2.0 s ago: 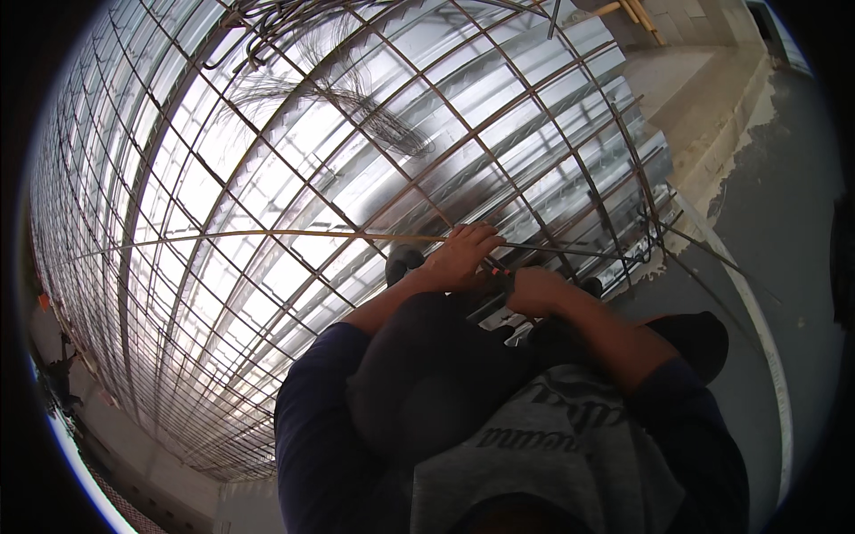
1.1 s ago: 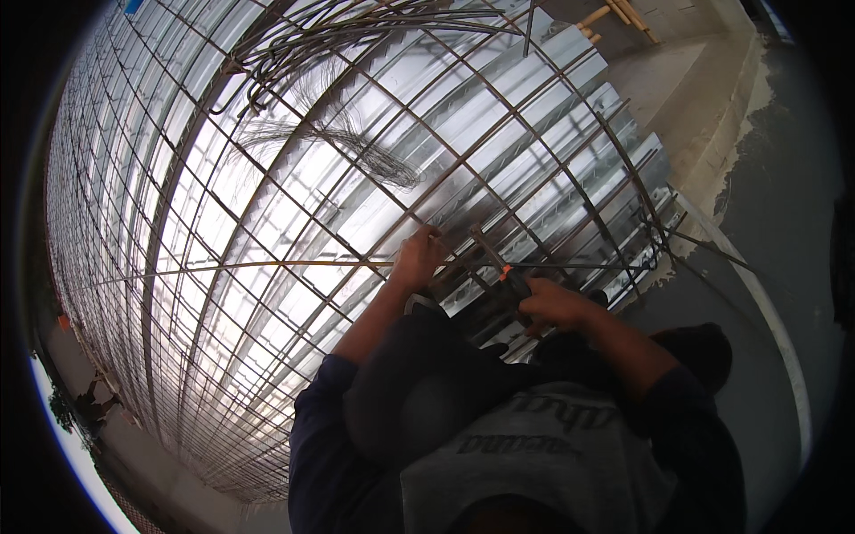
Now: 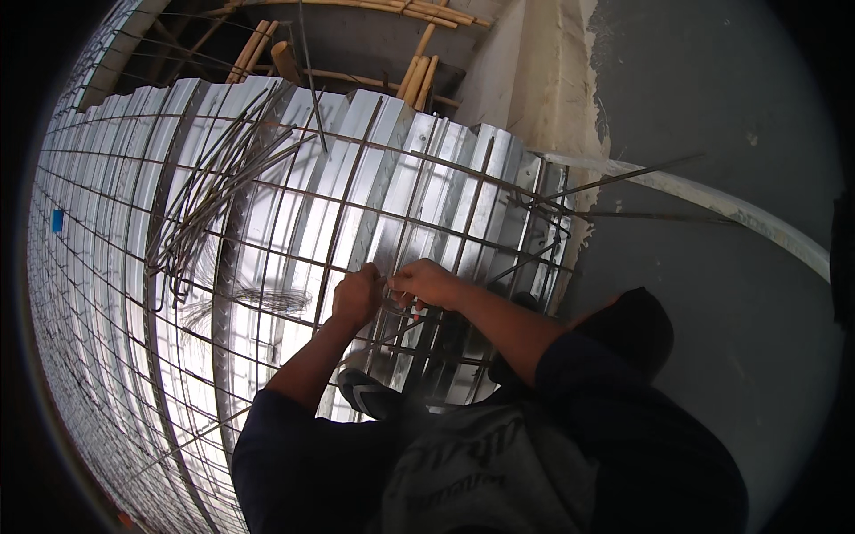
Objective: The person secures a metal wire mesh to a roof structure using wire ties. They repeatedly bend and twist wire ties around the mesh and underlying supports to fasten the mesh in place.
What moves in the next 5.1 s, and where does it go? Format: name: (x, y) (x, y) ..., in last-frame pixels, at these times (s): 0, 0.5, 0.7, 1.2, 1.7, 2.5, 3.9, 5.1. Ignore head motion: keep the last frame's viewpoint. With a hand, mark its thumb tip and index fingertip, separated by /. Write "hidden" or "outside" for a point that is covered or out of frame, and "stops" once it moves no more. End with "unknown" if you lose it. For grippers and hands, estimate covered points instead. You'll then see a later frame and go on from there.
metal pliers with orange-trimmed handles: (405, 306) (405, 306) (405, 306) (409, 304) (412, 302) (340, 230) (402, 308) (402, 308)
bundle of thin tie wires: (243, 299) (243, 299) (243, 299) (243, 299) (243, 299) (288, 258) (312, 209) (330, 209)
left hand: (379, 280)/(371, 279) (371, 265)/(367, 261) (351, 164)/(345, 155) (213, 129)/(212, 132) (267, 279)/(248, 311) (300, 233)/(298, 229) (309, 217)/(296, 215) (320, 221)/(308, 220)
right hand: (392, 284)/(396, 292) (497, 123)/(516, 111) (459, 190)/(461, 175) (439, 314)/(436, 282) (427, 316)/(432, 291) (337, 252)/(344, 214) (543, 147)/(539, 124) (574, 178)/(575, 176)

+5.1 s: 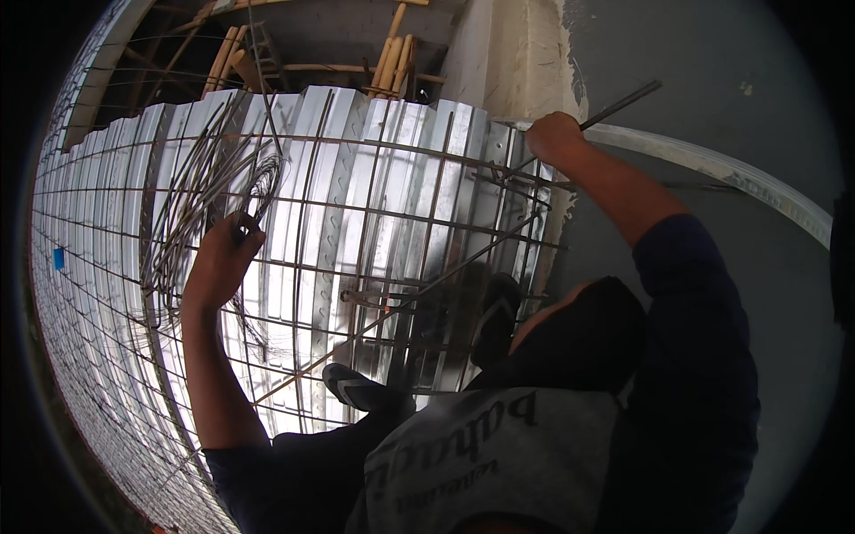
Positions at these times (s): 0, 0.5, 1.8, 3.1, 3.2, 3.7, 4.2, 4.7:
bundle of thin tie wires: (243, 230) (236, 233) (254, 220) (253, 208) (254, 208) (255, 217) (240, 230) (217, 258)
thin tie wire strand: hidden hidden hidden hidden hidden (297, 111) outside outside
left hand: (256, 234)/(248, 234) (250, 237)/(246, 239) (269, 226)/(261, 226) (277, 217)/(269, 220) (277, 218)/(268, 220) (275, 227)/(270, 222) (258, 239)/(249, 239) (232, 262)/(222, 261)
right hand: (542, 146)/(545, 144) (536, 199)/(548, 188) (542, 139)/(541, 133) (275, 130)/(277, 118) (277, 129)/(279, 119) (304, 85)/(300, 98) outside outside

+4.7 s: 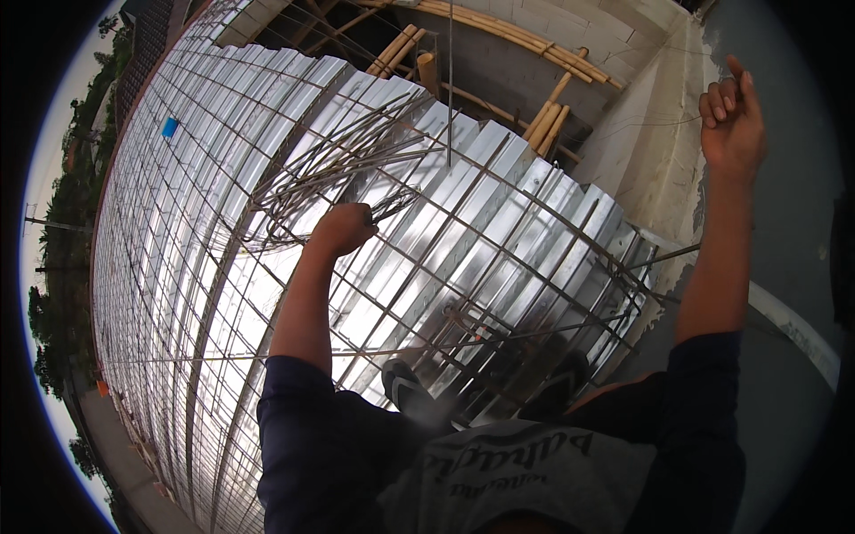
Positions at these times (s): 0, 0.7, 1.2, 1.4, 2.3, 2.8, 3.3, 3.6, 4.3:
bundle of thin tie wires: (366, 219) (427, 209) (428, 201) (427, 201) (412, 218) (369, 226) (334, 243) (284, 255) (334, 221)
thin tie wire strand: (697, 119) (492, 176) (512, 164) (499, 174) (483, 180) (586, 120) (601, 133) (679, 108) (427, 210)
left hand: (379, 229)/(368, 223) (439, 228)/(433, 215) (447, 217)/(435, 211) (445, 216)/(431, 212) (426, 232)/(413, 227) (382, 231)/(371, 228) (346, 250)/(335, 245) (295, 258)/(285, 259) (365, 231)/(359, 238)
right hand: (735, 75)/(711, 56) (499, 175)/(493, 181) (550, 124)/(533, 139) (538, 134)/(526, 160) (486, 177)/(485, 188) (591, 106)/(593, 132) (596, 125)/(608, 144) (685, 97)/(685, 116) (432, 203)/(434, 209)

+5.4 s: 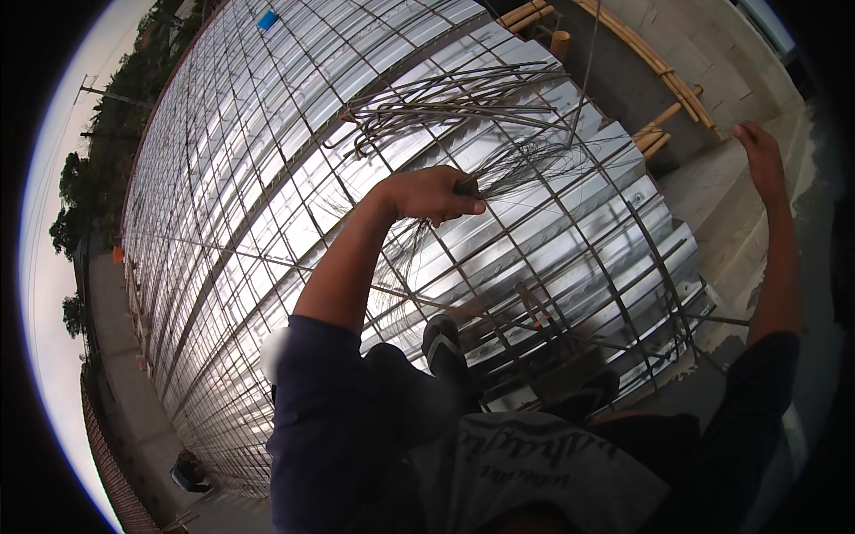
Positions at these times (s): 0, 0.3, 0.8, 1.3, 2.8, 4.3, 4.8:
bundle of thin tie wires: (465, 187) (348, 224) (348, 209) (344, 150) (375, 167) stops
thin tie wire strand: (735, 131) (737, 117) (740, 86) (687, 77) (635, 185) (708, 170) (681, 175)
left hand: (481, 211)/(467, 211) (369, 233)/(357, 235) (369, 211)/(366, 215) (363, 146)/(359, 159) (517, 169)/(521, 182) (267, 152)/(273, 144) (331, 170)/(336, 170)
right hand: (738, 128)/(741, 135) (806, 170)/(808, 173) (744, 83)/(744, 100) (691, 81)/(692, 100) (654, 178)/(651, 190) (721, 167)/(708, 170) (690, 168)/(681, 177)

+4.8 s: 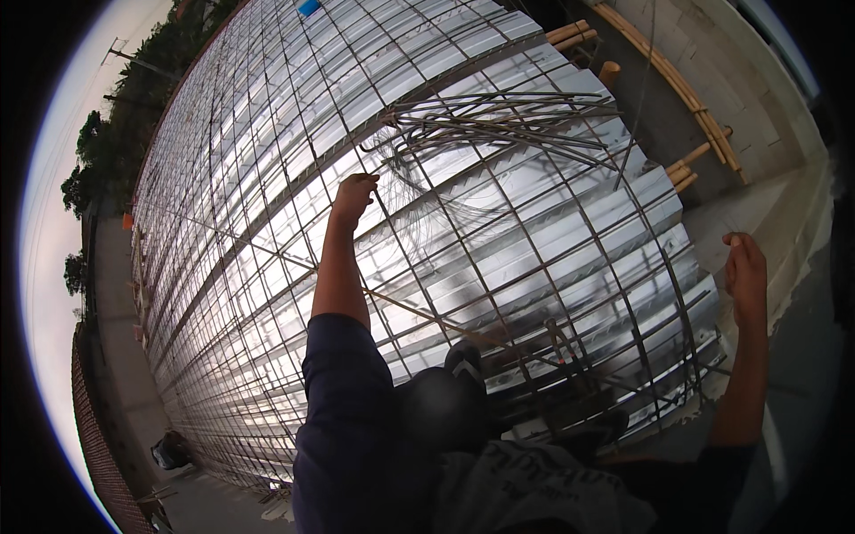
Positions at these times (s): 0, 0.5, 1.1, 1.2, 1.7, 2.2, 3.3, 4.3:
bundle of thin tie wires: (417, 180) (417, 180) (391, 179) (372, 178) (542, 198) (535, 190) (411, 70) hidden
thin tie wire strand: (725, 239) (688, 267) (668, 275) (667, 258) (565, 217) (607, 211) hidden hidden
left hand: (370, 180)/(374, 180) (406, 174)/(374, 175) (394, 172)/(391, 167) (379, 167)/(380, 164) (574, 223)/(576, 202) (552, 211)/(542, 217) (425, 101)/(413, 107) unknown
right hand: (735, 235)/(724, 241) (696, 267)/(689, 276) (674, 273)/(672, 278) (669, 259)/(669, 264) (566, 231)/(569, 233) (618, 223)/(620, 222) (575, 365)/(581, 357) unknown

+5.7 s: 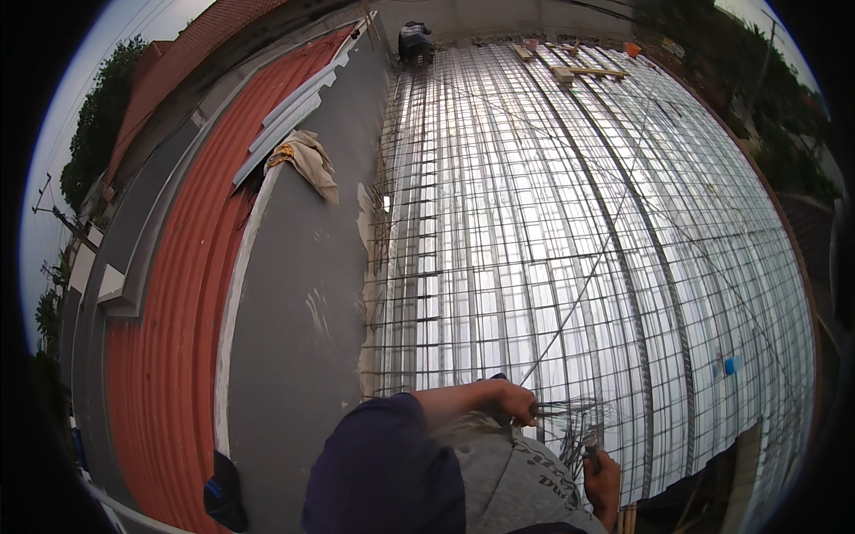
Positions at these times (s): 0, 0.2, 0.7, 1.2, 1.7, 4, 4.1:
metal pliers with orange-trimmed handles: (592, 451) (589, 426) (585, 316) (655, 314) (708, 300) (581, 207) (561, 199)
bundle of thin tie wires: (537, 409) (537, 394) (521, 319) (537, 226) (564, 157) (540, 186) (540, 186)
left hand: (532, 425)/(520, 425) (532, 402)/(522, 400) (525, 305)/(519, 307) (554, 219)/(549, 218) (585, 157)/(579, 157) (566, 235)/(565, 243) (546, 233)/(548, 241)
right hand: (586, 462)/(590, 461) (585, 440)/(589, 438) (582, 345)/(585, 345) (641, 335)/(638, 341) (698, 319)/(696, 323) (596, 207)/(591, 210) (577, 202)/(574, 205)

